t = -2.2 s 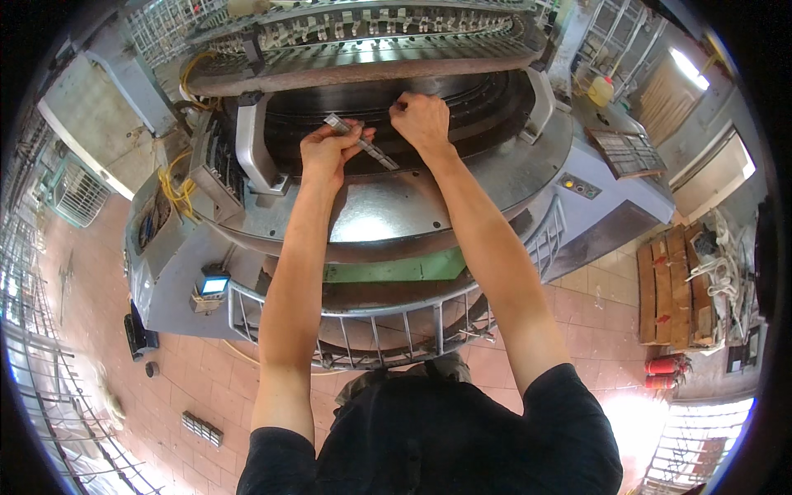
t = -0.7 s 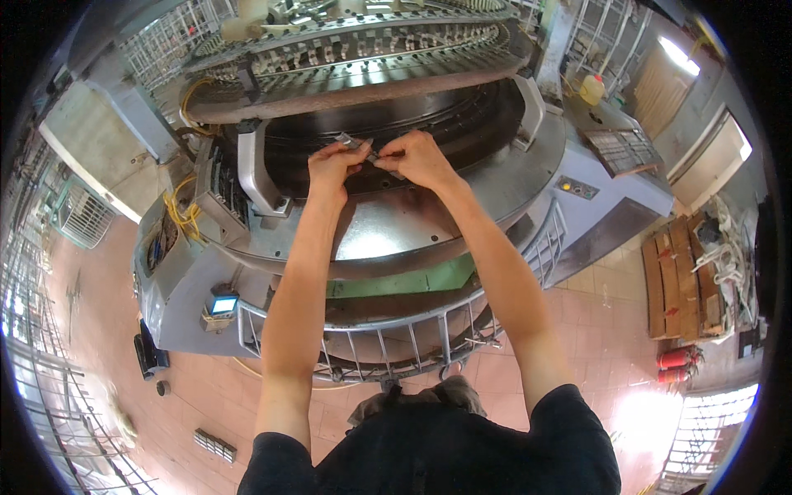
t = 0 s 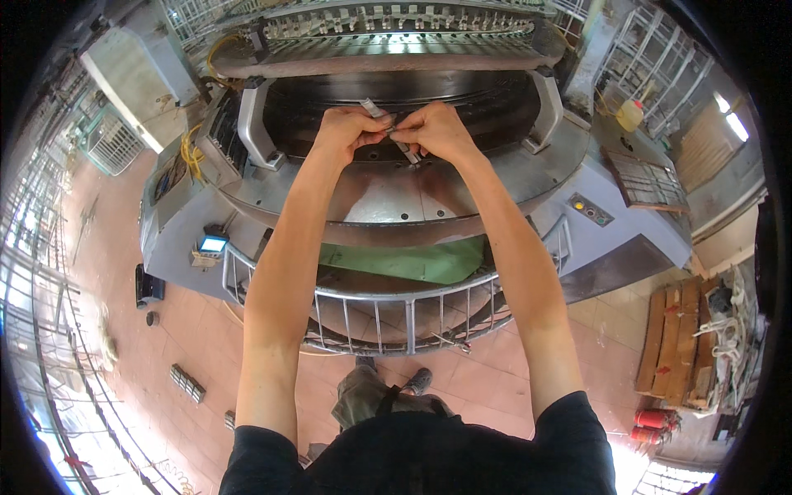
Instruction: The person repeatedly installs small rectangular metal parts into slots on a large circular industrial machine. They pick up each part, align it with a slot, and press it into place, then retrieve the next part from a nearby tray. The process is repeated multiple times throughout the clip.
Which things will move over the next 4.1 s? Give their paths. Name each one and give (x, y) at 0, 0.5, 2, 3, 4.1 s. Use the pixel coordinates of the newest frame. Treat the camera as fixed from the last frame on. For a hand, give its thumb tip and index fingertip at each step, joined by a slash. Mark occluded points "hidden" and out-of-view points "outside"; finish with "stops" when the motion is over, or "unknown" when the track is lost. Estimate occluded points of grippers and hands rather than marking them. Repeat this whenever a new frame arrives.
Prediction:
bundle of metal knitting needles: (391, 130) (391, 127) hidden hidden (354, 119)
left hand: (385, 119)/(382, 117) (387, 112)/(385, 109) (376, 134)/(388, 122) (378, 131)/(387, 123) (385, 125)/(387, 125)
right hand: (395, 136)/(399, 136) (401, 118)/(400, 125) (407, 109)/(411, 116) stops

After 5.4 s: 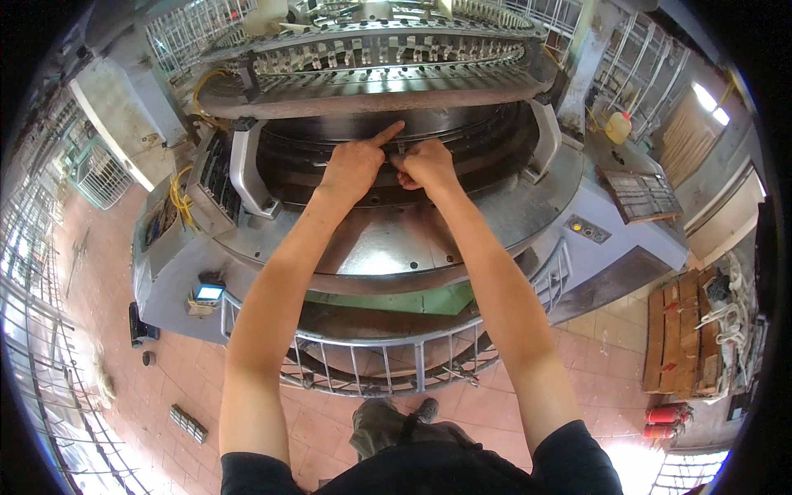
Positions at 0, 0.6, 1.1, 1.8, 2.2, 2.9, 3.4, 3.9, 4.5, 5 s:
bundle of metal knitting needles: (325, 165) (322, 161) (319, 157) (349, 157) (368, 158) (397, 154) hidden hidden hidden hidden
small batch of metal knitting needles: (400, 146) (400, 139) (398, 127) hidden hidden hidden hidden hidden hidden hidden
left hand: (368, 161)/(377, 156) (361, 157)/(390, 130) (362, 140)/(397, 103) (371, 143)/(380, 129) (370, 142)/(368, 137) (392, 136)/(391, 136) (378, 152)/(391, 141) (380, 158)/(393, 146) stops
right hand: (396, 160)/(403, 169) (398, 160)/(403, 158) (395, 146)/(400, 145) (394, 118)/(400, 126) (391, 112)/(387, 114) (409, 150)/(407, 156) (415, 146)/(415, 146) stops

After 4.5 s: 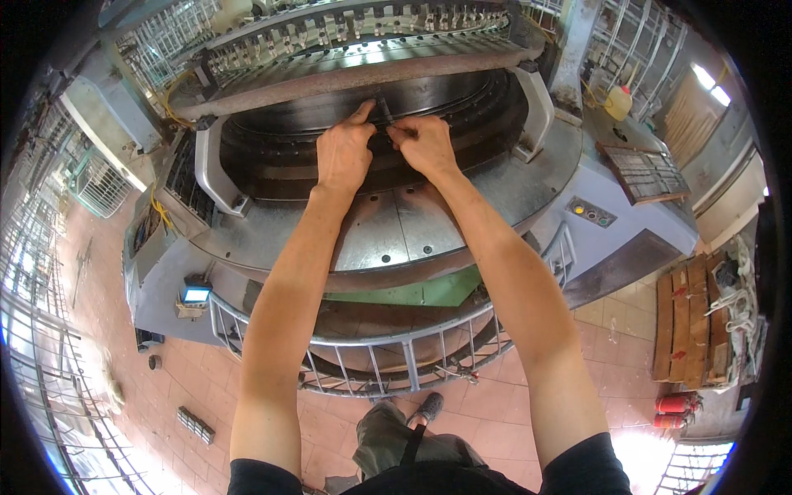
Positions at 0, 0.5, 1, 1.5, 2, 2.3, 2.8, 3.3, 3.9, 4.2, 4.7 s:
left hand: (357, 144)/(367, 134) (357, 145)/(369, 136) (359, 143)/(370, 136) (359, 144)/(368, 137) (360, 145)/(369, 138) (360, 145)/(369, 138) (359, 147)/(370, 139) (361, 148)/(371, 140) (362, 147)/(372, 141) (363, 146)/(374, 140) (341, 144)/(353, 142)
right hand: (391, 130)/(392, 129) (391, 131)/(392, 129) (393, 131)/(392, 128) (391, 130)/(392, 127) (393, 131)/(392, 129) (393, 131)/(393, 129) (394, 130)/(393, 129) (394, 130)/(394, 129) (394, 129)/(394, 128) (396, 131)/(395, 129) (384, 139)/(396, 147)

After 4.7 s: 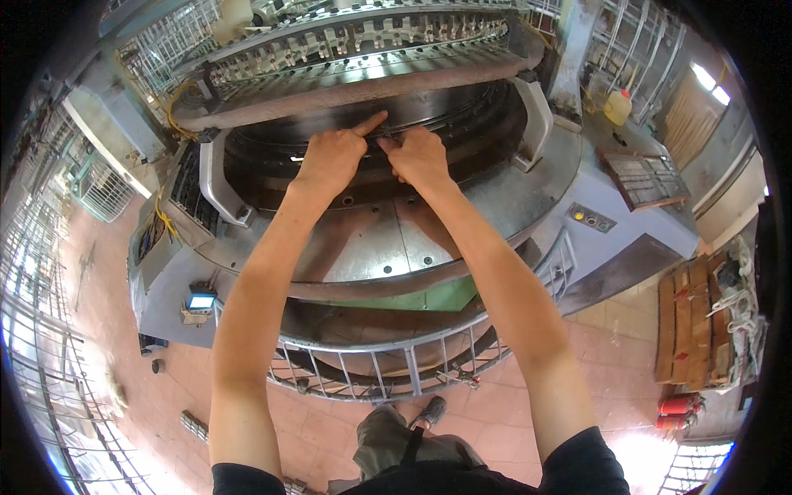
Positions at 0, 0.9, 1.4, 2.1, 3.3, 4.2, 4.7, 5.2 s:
bundle of metal knitting needles: (302, 160) hidden hidden hidden (399, 122) stops
small batch of metal knitting needles: (385, 134) (392, 152) (389, 121) hidden hidden hidden hidden hidden
left hand: (343, 154)/(354, 152) (357, 154)/(373, 143) (356, 146)/(373, 117) (357, 150)/(370, 137) (381, 145)/(383, 131) (384, 154)/(393, 142) (385, 158)/(392, 146) (387, 161)/(394, 149)
right hand: (385, 149)/(397, 157) (396, 161)/(400, 160) (391, 141)/(394, 138) (382, 115)/(397, 119) (404, 139)/(406, 140) (407, 140)/(407, 136) stops

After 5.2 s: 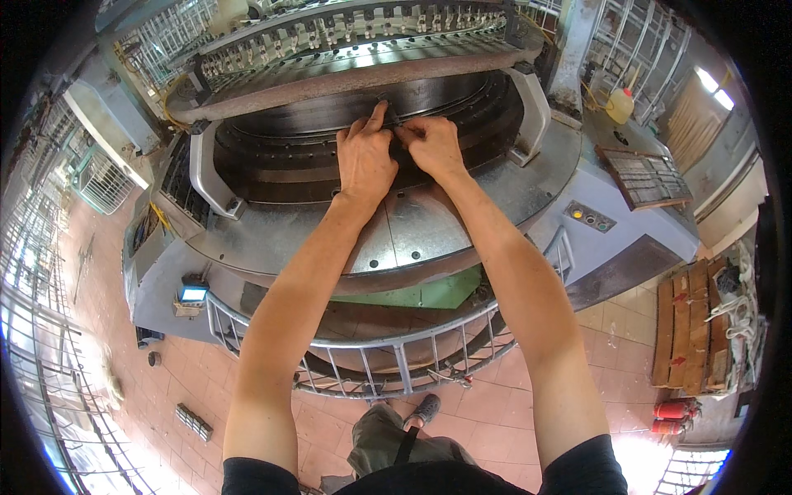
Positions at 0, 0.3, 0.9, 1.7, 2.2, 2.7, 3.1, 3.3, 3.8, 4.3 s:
left hand: (380, 153)/(386, 141) (380, 155)/(387, 144) (359, 146)/(364, 142) (356, 142)/(385, 101) (355, 137)/(378, 89) (355, 138)/(366, 123) (355, 146)/(362, 145) (362, 150)/(370, 144) (362, 145)/(373, 138) (355, 139)/(360, 137)
right hand: (400, 130)/(401, 126) (400, 129)/(403, 125) (387, 134)/(400, 140) (395, 149)/(398, 148) (390, 125)/(394, 123) (380, 104)/(403, 110) (382, 116)/(394, 117) (392, 120)/(393, 116) (385, 112)/(390, 114) (382, 91)/(375, 94)

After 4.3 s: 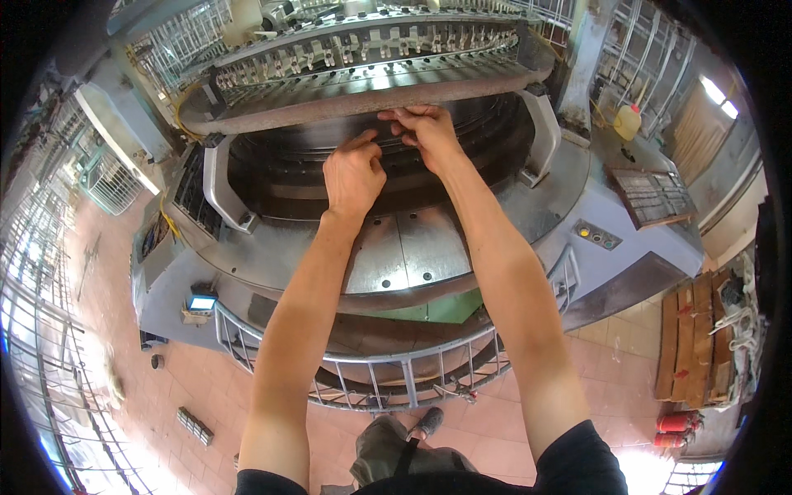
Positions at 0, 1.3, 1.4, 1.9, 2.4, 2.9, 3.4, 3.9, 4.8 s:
left hand: (368, 157)/(373, 155) (358, 164)/(358, 165) (356, 165)/(355, 164) (391, 151)/(392, 141) (553, 175)/(549, 158) (638, 189)/(638, 172) (632, 192)/(632, 178) unknown
right hand: (395, 110)/(388, 112) (345, 126)/(341, 128) (343, 125)/(342, 123) (482, 146)/(473, 142) (655, 247)/(649, 247) (667, 213)/(664, 216) (658, 211)/(657, 212) (654, 212)/(656, 211) (668, 204)/(668, 204)

